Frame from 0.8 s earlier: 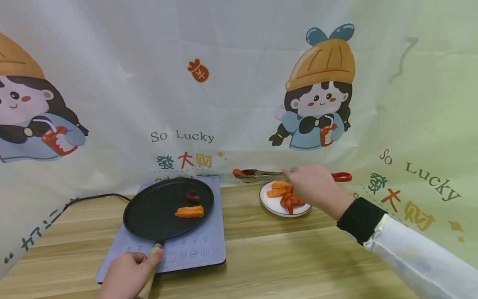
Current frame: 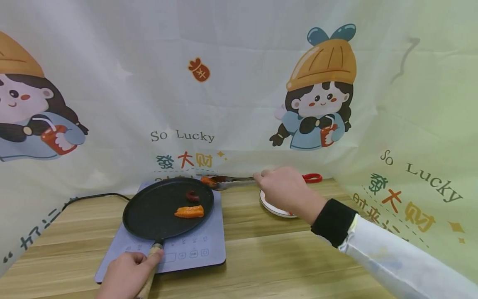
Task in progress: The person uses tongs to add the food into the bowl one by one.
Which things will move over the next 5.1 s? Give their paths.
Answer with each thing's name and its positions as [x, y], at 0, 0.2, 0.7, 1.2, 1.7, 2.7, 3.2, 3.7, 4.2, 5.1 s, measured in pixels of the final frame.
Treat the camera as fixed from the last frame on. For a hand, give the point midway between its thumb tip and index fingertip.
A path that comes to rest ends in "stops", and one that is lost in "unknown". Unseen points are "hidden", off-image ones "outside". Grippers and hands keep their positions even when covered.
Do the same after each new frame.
metal tongs with red handle: [252, 180] [245, 185] [226, 203] [209, 211] [204, 213] [224, 207] [243, 198] [277, 186] [305, 179] [336, 206]
red scored mid-joint chicken wing: [210, 181] [201, 187] [183, 208] [167, 217] [164, 222] [163, 226] stops
right hand: [253, 180] [246, 184] [232, 198] [215, 205] [209, 209] [228, 205] [243, 202] [271, 189] [297, 183] [327, 207]

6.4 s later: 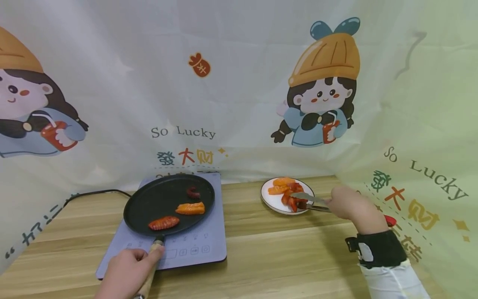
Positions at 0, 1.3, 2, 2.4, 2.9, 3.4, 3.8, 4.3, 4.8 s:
metal tongs with red handle: [326, 204] [336, 191] [325, 183] [314, 185] [300, 187] [284, 188] [260, 184] [235, 184] [222, 180]
red whole chicken wing: [298, 197] [304, 178] [285, 166] [272, 167] [257, 171] [241, 174] [219, 171] [195, 174] [182, 173]
right hand: [316, 202] [328, 193] [318, 187] [305, 185] [295, 188] [280, 190] [257, 186] [235, 185] [224, 181]

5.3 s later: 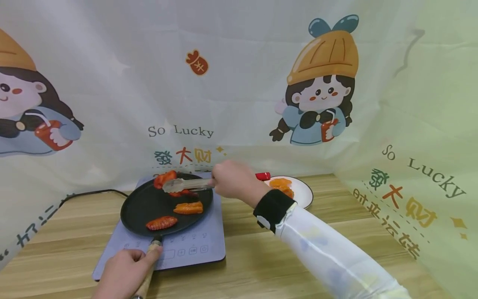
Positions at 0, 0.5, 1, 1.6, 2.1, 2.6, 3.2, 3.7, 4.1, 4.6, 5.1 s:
metal tongs with red handle: [208, 184] [198, 186] [200, 181] [217, 178] [220, 182] [214, 185] [217, 183] [222, 184] [230, 185] [263, 196] [296, 184]
right hand: [209, 183] [198, 185] [202, 184] [216, 181] [219, 185] [216, 188] [218, 187] [222, 188] [229, 187] [260, 197] [289, 187]

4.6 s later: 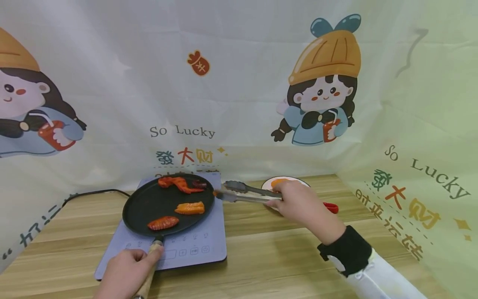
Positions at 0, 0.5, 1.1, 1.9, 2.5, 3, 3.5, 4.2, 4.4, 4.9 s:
metal tongs with red handle: [264, 196] [298, 184] [320, 188] [328, 202] [320, 203] [320, 201] [325, 199] [309, 194] [299, 194] [267, 192]
small orange-red chicken drumette: [288, 196] [288, 196] [288, 196] [288, 196] [283, 193] [283, 192] [286, 191] [268, 185] [255, 184] [225, 179]
right hand: [261, 198] [291, 187] [313, 192] [320, 203] [312, 203] [312, 202] [316, 200] [303, 196] [294, 195] [265, 195]

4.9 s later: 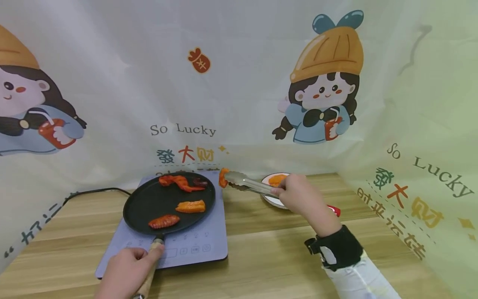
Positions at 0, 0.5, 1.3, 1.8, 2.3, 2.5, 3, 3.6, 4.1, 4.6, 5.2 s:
metal tongs with red handle: [268, 190] [238, 189] [238, 190] [238, 187] [303, 187] [325, 185] [319, 187] [317, 185] [316, 188] [322, 191] [317, 196]
small orange-red chicken drumette: [226, 178] [195, 180] [198, 186] stops
right hand: [266, 193] [238, 192] [236, 192] [238, 190] [297, 192] [314, 190] [310, 191] [307, 184] [310, 190] [315, 191] [307, 198]

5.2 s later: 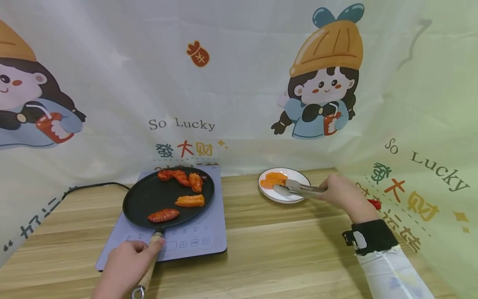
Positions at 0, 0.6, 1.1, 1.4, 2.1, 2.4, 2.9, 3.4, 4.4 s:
metal tongs with red handle: [316, 191] [312, 188] [310, 193] [307, 194] [306, 195] [306, 194] [308, 193] [304, 184] [234, 187]
orange fried dough stick: [269, 184] [269, 184] [277, 188] [280, 187] [279, 186] [279, 185] [280, 184] [277, 171] [201, 170]
right hand: [306, 193] [305, 188] [301, 193] [302, 197] [301, 198] [303, 198] [303, 195] [299, 189] [232, 189]

